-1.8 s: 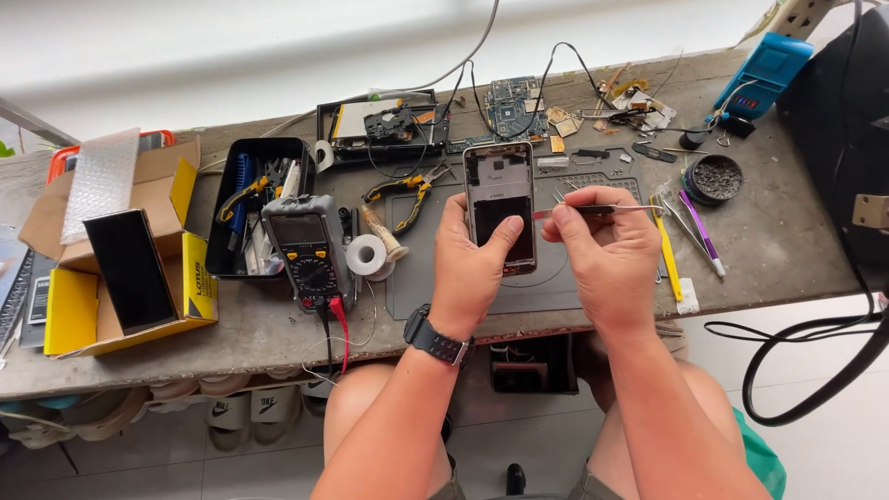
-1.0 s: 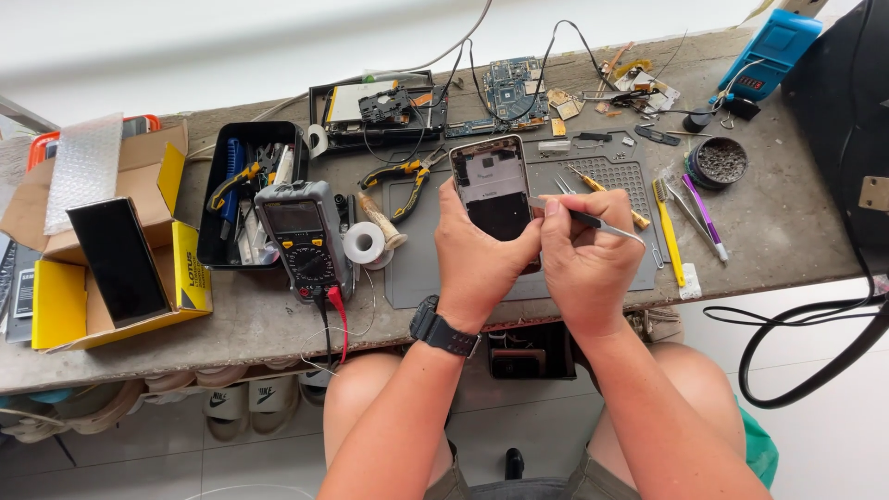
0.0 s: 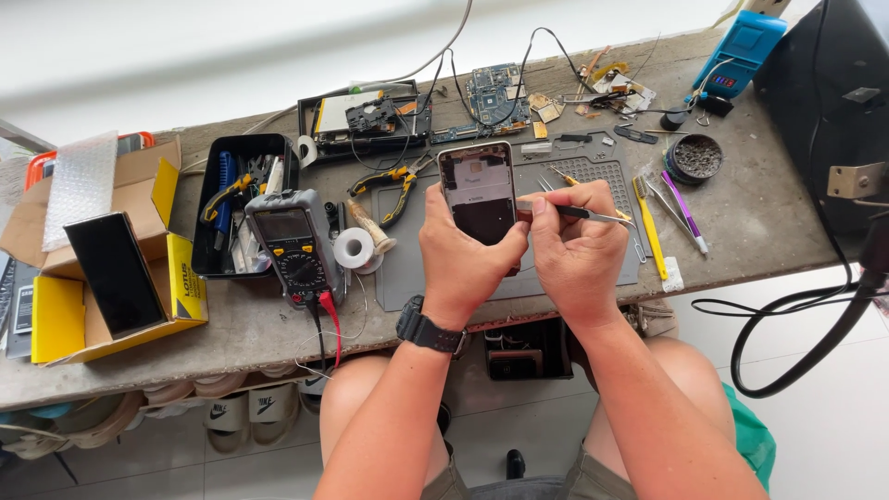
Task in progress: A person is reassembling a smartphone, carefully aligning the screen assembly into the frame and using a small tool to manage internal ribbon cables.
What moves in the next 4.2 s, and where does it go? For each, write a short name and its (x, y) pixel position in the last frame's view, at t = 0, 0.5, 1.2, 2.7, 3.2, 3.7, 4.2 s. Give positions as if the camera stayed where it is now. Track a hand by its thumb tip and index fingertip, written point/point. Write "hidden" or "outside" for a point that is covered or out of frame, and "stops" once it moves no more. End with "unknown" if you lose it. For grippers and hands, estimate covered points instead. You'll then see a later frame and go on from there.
left hand: (520, 222)/(468, 182) (521, 224)/(469, 189) (526, 231)/(454, 158) (509, 228)/(465, 177) (511, 233)/(469, 181) (518, 231)/(472, 181) (519, 227)/(475, 186)

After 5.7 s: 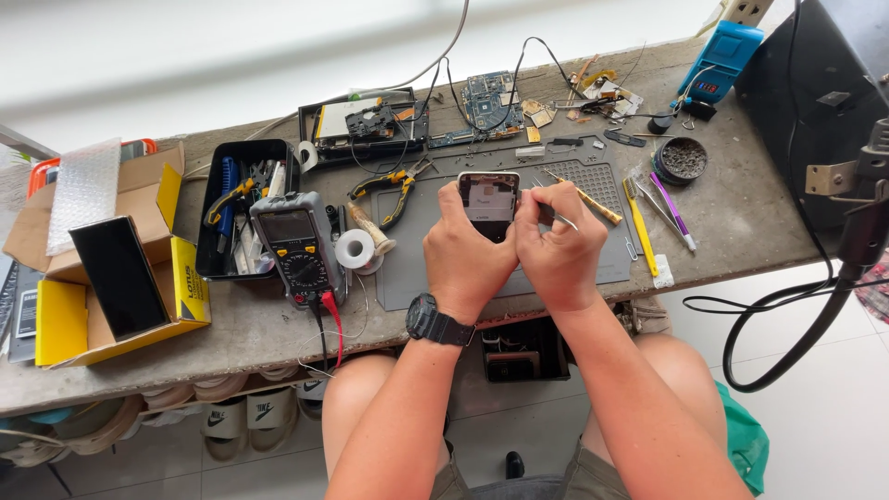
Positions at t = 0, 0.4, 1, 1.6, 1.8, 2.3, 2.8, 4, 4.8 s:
partly disassembled smartphone: (489, 221) (487, 223) (483, 224) (487, 221) (493, 223) (517, 223) (524, 221) (512, 218) (509, 225)
thin metal pry tool with red tip: (551, 214) (571, 207) (568, 203) (556, 215) (572, 208) (594, 185) (610, 186) (591, 188) (634, 168)
left hand: (515, 219)/(465, 189) (515, 227)/(476, 187) (510, 228)/(477, 195) (513, 226)/(470, 189) (519, 231)/(478, 186) (501, 202)/(504, 203) (491, 206)/(504, 197) (485, 192)/(498, 189) (496, 203)/(507, 203)
right hand: (532, 191)/(537, 201) (541, 187)/(547, 195) (534, 187)/(543, 193) (533, 192)/(541, 202) (552, 188)/(551, 196) (573, 174)/(569, 173) (587, 171)/(583, 167) (569, 179)/(570, 179) (610, 158)/(590, 155)

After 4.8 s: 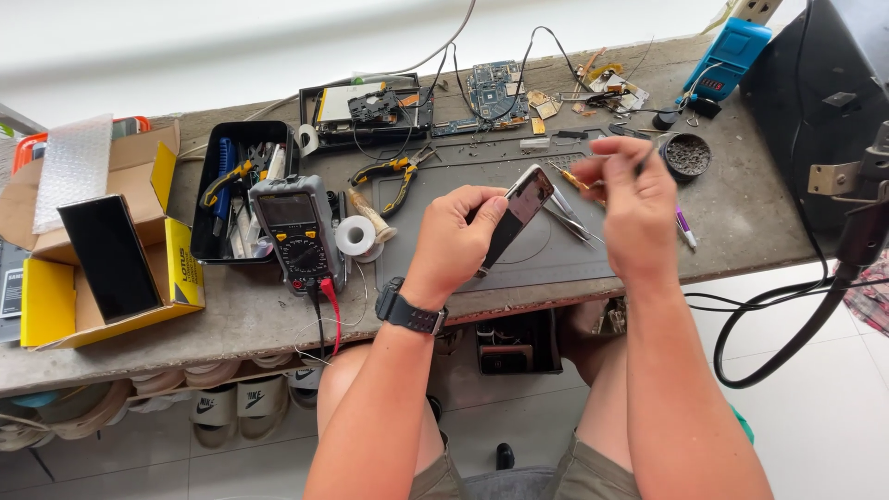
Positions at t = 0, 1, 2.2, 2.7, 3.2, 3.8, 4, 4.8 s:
partly disassembled smartphone: (514, 217) (441, 185) (440, 183) (427, 180) (439, 178) (450, 178) (450, 178) (459, 180)
thin metal pry tool with red tip: (642, 162) (508, 201) (510, 206) (537, 191) (529, 206) (532, 208) (530, 208) (549, 196)
left hand: (501, 194)/(513, 194) (471, 170)/(435, 168) (477, 177)/(438, 169) (460, 169)/(422, 163) (470, 166)/(436, 164) (481, 161)/(445, 163) (480, 162)/(443, 162) (494, 165)/(462, 160)
right hand: (619, 152)/(598, 148) (494, 207)/(489, 202) (491, 215)/(490, 197) (540, 185)/(541, 184) (522, 197)/(522, 197) (527, 197)/(522, 195) (519, 200)/(516, 199) (518, 197)/(520, 197)

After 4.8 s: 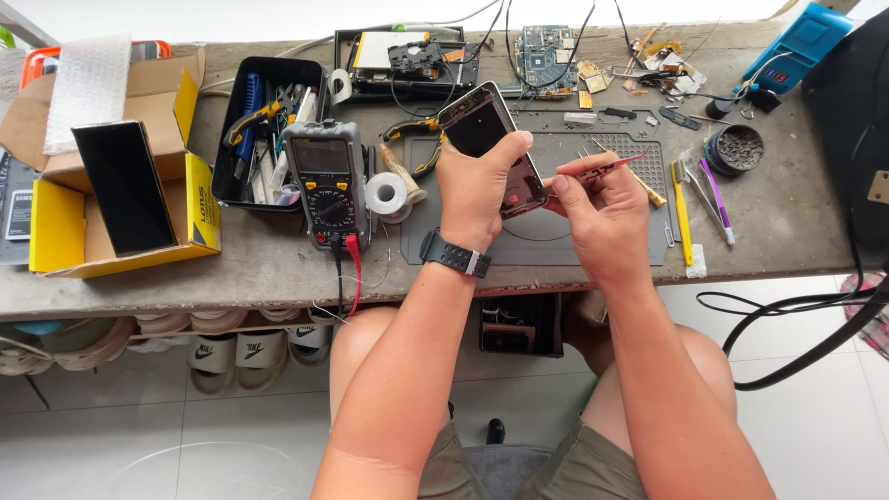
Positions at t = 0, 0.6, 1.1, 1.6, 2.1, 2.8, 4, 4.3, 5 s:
partly disassembled smartphone: (493, 147) (495, 144) (497, 146) (509, 140) (506, 139) (474, 133) (462, 134) (477, 135) (465, 120)
thin metal pry tool with red tip: (592, 174) (593, 173) (592, 173) (603, 163) (603, 167) (600, 194) (578, 188) stops
left hand: (534, 135)/(499, 126) (539, 136)/(503, 125) (540, 147)/(504, 135) (557, 149)/(501, 123) (541, 158)/(499, 127) (500, 124)/(477, 119) (509, 138)/(428, 121) (523, 140)/(447, 123) (513, 135)/(438, 111)
right hand: (558, 171)/(560, 171) (576, 170)/(573, 175) (571, 173)/(572, 176) (586, 164)/(584, 168) (579, 167)/(576, 170) (573, 175)/(585, 189) (558, 166)/(561, 176) (570, 161)/(569, 172) (558, 169)/(565, 181)

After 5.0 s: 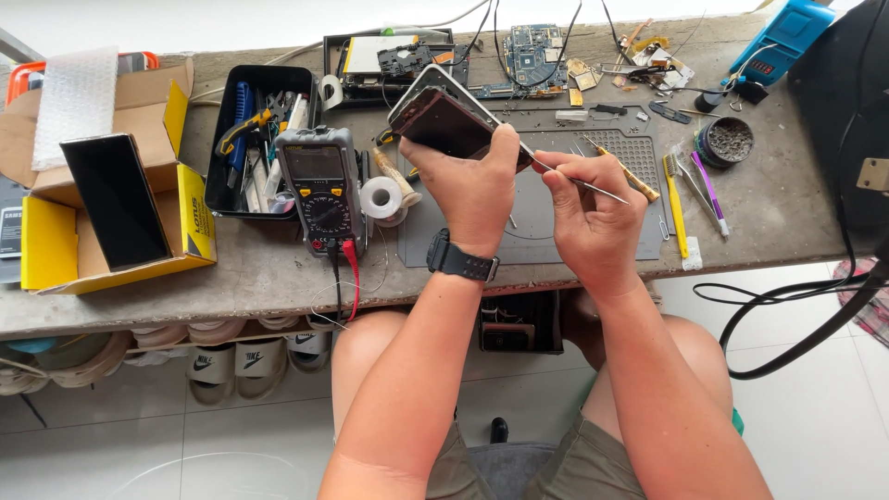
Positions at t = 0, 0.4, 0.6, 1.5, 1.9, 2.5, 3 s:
partly disassembled smartphone: (458, 122) (484, 123) (483, 123) (474, 123) (472, 122) (476, 126) (489, 118)
thin metal pry tool with red tip: (581, 183) (583, 181) (578, 190) (590, 176) (590, 175) (602, 180) (624, 182)
left hand: (507, 135)/(432, 113) (517, 142)/(446, 112) (519, 142)/(448, 111) (510, 141)/(462, 113) (518, 139)/(467, 117) (514, 120)/(476, 111) (457, 110)/(523, 92)
right hand: (554, 168)/(561, 179) (550, 171)/(554, 180) (547, 173)/(551, 182) (567, 165)/(575, 175) (566, 163)/(575, 173) (577, 163)/(578, 176) (604, 161)/(602, 175)

